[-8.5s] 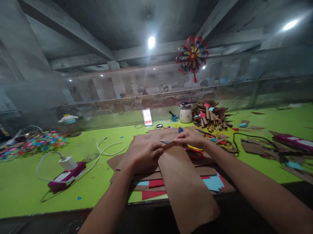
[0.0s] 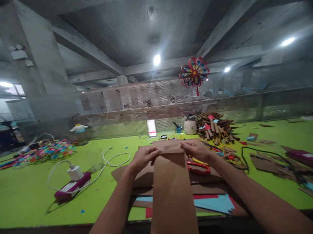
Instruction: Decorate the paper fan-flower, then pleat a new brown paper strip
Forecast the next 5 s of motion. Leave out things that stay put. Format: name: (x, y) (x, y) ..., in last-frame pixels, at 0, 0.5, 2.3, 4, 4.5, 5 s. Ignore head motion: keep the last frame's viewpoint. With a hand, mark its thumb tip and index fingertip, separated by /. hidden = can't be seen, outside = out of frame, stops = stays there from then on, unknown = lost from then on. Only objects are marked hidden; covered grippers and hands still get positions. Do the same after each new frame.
brown paper strip: (173, 190) (170, 195) (173, 207) (176, 205) (175, 199) (176, 200)
left hand: (160, 152)/(158, 159) (170, 164)/(173, 166) (169, 169)/(167, 171) unknown
right hand: (180, 145)/(180, 152) (175, 167)/(170, 166) (173, 170)/(174, 172) (179, 168)/(178, 170) (174, 171)/(176, 171) (181, 173)/(178, 173)

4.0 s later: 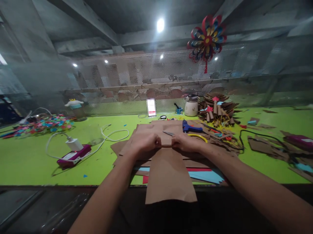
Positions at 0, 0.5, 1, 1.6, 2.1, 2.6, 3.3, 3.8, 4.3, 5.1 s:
brown paper strip: (169, 174) (168, 170) (170, 171) (185, 178) (183, 176) (180, 175) (182, 174) (184, 176) (183, 168) (184, 172)
right hand: (175, 145)/(174, 147) (170, 147)/(171, 147) (176, 150)/(173, 149) (173, 139)/(171, 142) (172, 138)/(170, 141) (171, 136)/(170, 139) (174, 138)/(175, 140) (174, 139)/(172, 141) (175, 132)/(179, 135) (181, 141)/(170, 132)

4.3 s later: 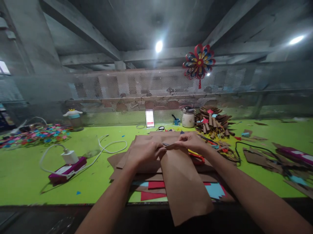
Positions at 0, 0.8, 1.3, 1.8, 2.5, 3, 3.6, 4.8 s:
brown paper strip: (184, 182) (185, 187) (163, 159) (169, 190) (173, 186) (175, 191) (186, 190) (185, 180)
left hand: (164, 150)/(160, 155) (166, 150)/(161, 158) (161, 141)/(164, 144) (165, 159)/(164, 161) (161, 160)/(160, 162) (162, 161)/(160, 163) (168, 157)/(163, 161) (166, 153)/(167, 155)
right hand: (175, 144)/(178, 147) (181, 153)/(169, 145) (172, 154)/(169, 155) (170, 160)/(169, 161) (177, 160)/(177, 162) (176, 160)/(174, 161) (172, 152)/(171, 154) (174, 146)/(177, 149)

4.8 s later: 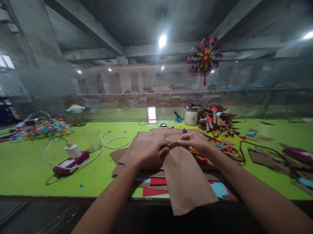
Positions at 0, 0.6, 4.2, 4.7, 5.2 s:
brown paper strip: (187, 177) (184, 177) (170, 185) (171, 184) (176, 182)
right hand: (176, 143)/(180, 146) (179, 141)/(179, 145) (179, 158)/(177, 160) (174, 153)/(174, 155) (173, 147)/(173, 151)

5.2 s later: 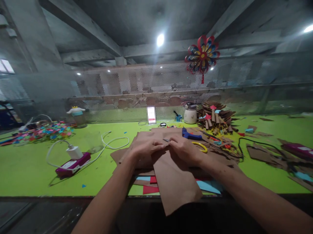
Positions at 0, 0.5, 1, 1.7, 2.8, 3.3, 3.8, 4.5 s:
brown paper strip: (175, 179) (175, 179) (177, 174) (178, 170) (174, 145) (159, 177) (170, 186) (172, 178)
left hand: (168, 147)/(166, 154) (168, 149)/(171, 151) (169, 148)/(172, 146) (167, 146)/(165, 148) unknown
right hand: (172, 146)/(172, 149) (171, 143)/(171, 148) (172, 143)/(173, 147) (176, 142)/(178, 145) (178, 151)/(171, 149) (173, 151)/(169, 154) (171, 155)/(172, 157) (174, 156)/(174, 158)

